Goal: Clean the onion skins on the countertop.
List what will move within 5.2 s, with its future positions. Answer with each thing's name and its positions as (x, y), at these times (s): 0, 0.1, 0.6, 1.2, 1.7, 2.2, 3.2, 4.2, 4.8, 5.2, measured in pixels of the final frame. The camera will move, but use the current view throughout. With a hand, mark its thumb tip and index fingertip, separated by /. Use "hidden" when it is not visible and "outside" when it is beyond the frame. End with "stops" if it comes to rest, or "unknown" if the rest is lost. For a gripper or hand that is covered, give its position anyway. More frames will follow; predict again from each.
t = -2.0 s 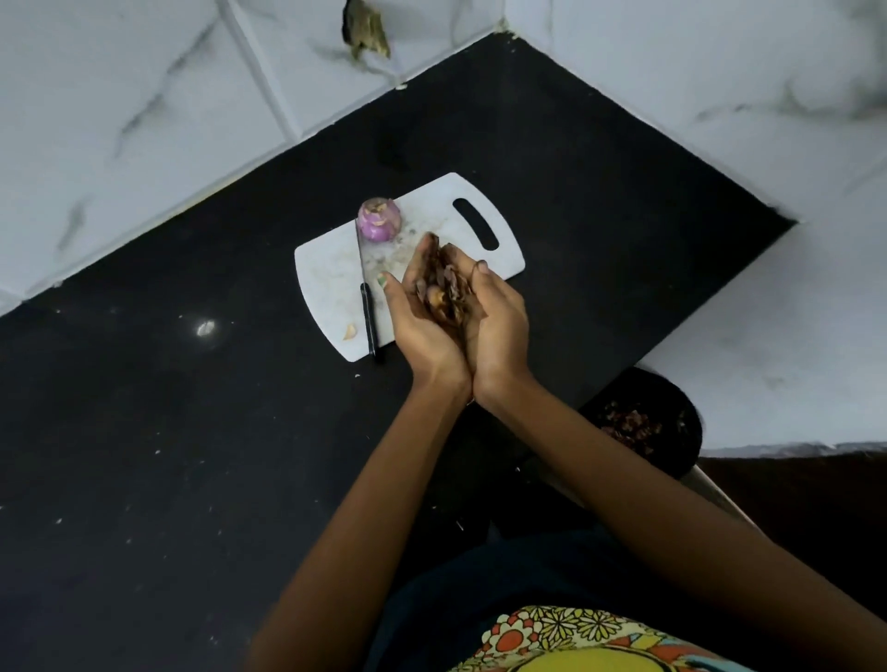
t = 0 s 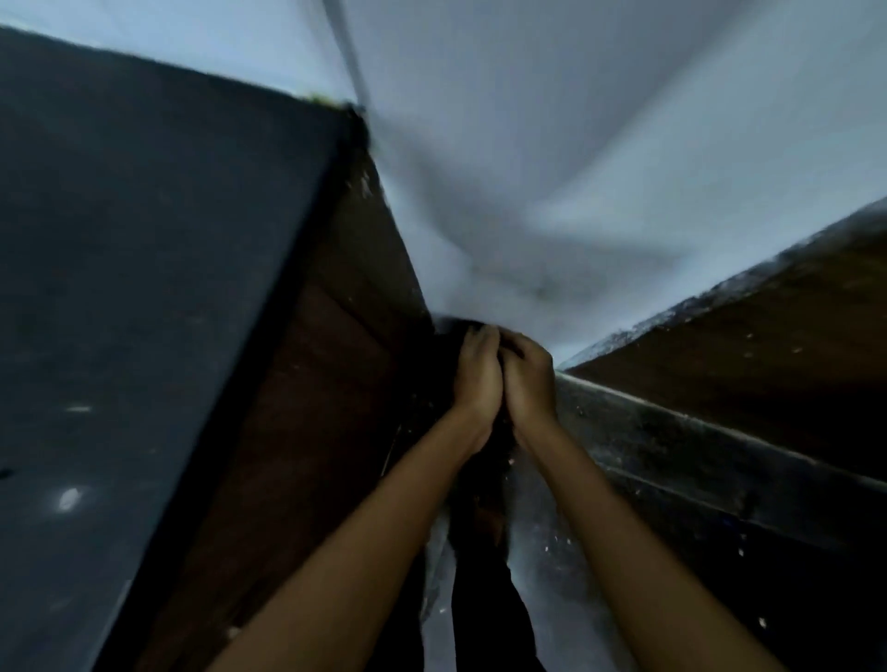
left hand: (490, 334)/(499, 335) (485, 331)/(492, 323) outside outside outside outside outside outside outside outside
right hand: (491, 344)/(479, 338) (493, 337)/(475, 331) outside outside outside outside outside outside outside outside

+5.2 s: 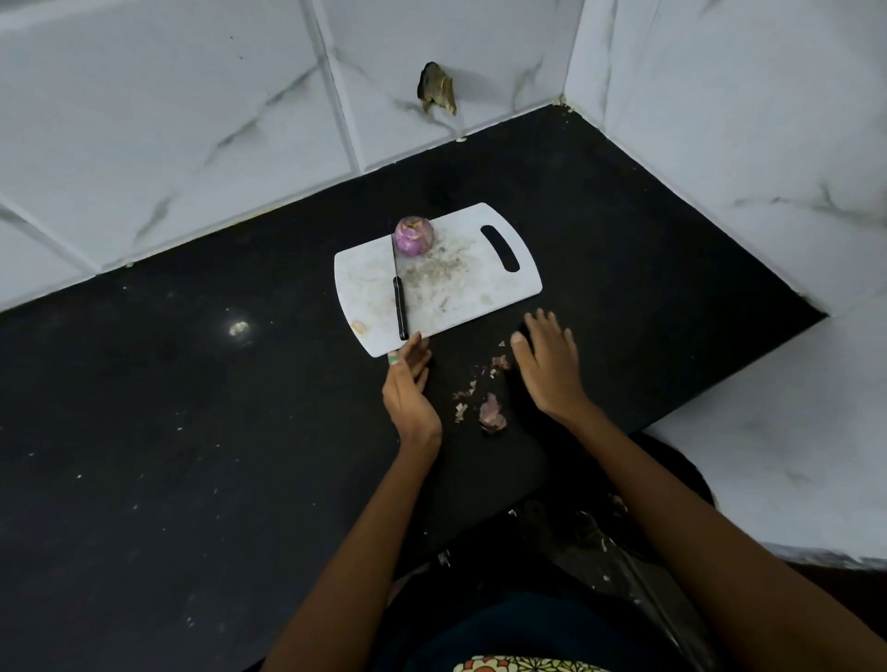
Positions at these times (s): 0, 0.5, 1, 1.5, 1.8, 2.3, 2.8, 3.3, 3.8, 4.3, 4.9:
small bunch of onion skin scraps: (491, 412) (493, 403) (495, 394) (497, 384) (502, 387) (510, 392) (501, 378) (501, 386) (468, 369) (449, 380) (439, 381)
left hand: (393, 355)/(419, 338) (371, 350)/(415, 338) (357, 344)/(412, 337) (364, 343)/(416, 338) (367, 343)/(418, 337) (404, 345)/(442, 340) (401, 347)/(442, 345) (430, 355)/(471, 357) (461, 366)/(490, 356) (454, 358)/(445, 364) (441, 360)/(431, 363)
right hand: (519, 333)/(529, 313) (452, 429)/(444, 392) (481, 379)/(493, 347) (466, 396)/(513, 341) (473, 385)/(474, 381) (516, 417)/(537, 348) (496, 431)/(491, 386) (506, 386)/(501, 383) (466, 376)/(464, 386) (517, 355)/(534, 324) (501, 405)/(506, 406)

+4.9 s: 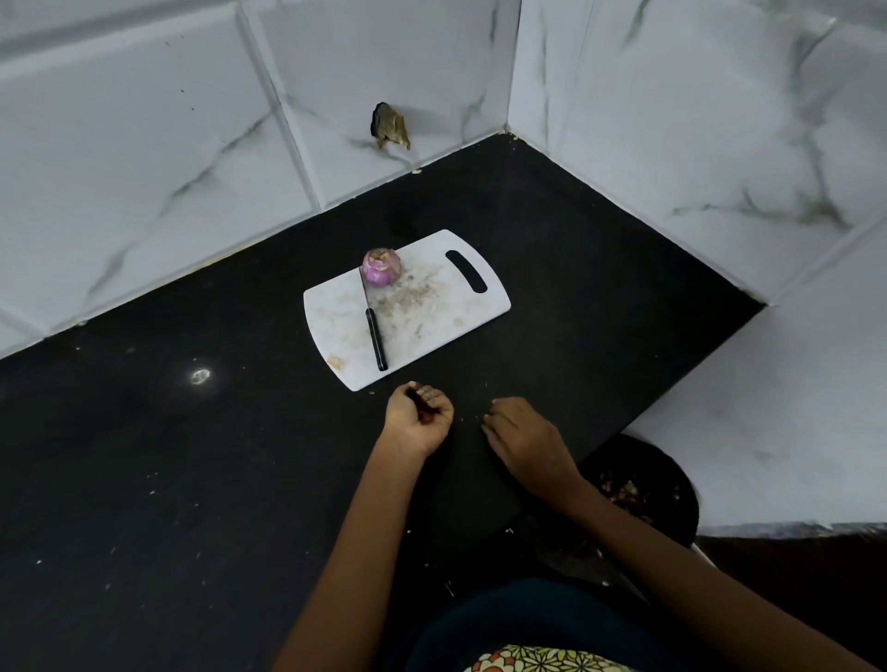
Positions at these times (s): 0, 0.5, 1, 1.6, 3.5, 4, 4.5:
left hand: (423, 386)/(414, 391) (430, 385)/(423, 390) (434, 387)/(426, 389) (436, 391)/(442, 382) (766, 474)/(740, 466) (779, 465)/(767, 452) (638, 344)/(637, 316)
right hand: (487, 423)/(491, 425) (499, 449)/(496, 416) (495, 441)/(493, 438) (487, 377)/(482, 363) (696, 454)/(711, 459) unknown

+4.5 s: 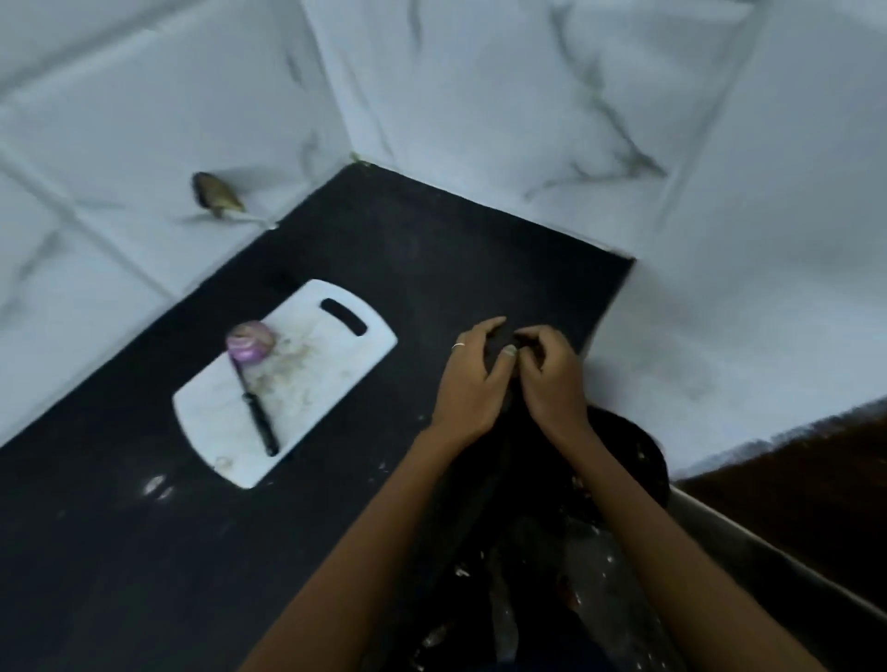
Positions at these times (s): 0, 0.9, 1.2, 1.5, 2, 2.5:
peeled red onion: (249, 342) (249, 342) (254, 332) (268, 334) (235, 322) (269, 384)
black-handled knife: (252, 402) (252, 402) (252, 402) (252, 402) (240, 373) (255, 353)
left hand: (509, 348)/(503, 318) (229, 356)/(212, 337) (242, 319)/(223, 298) (268, 328)/(245, 317) (246, 316)/(200, 294) (290, 387)/(247, 364)
right hand: (522, 349)/(510, 336) (239, 396)/(239, 376) (222, 408)/(226, 392) (233, 395)/(240, 370) (261, 375)/(267, 355) (291, 370)/(288, 355)

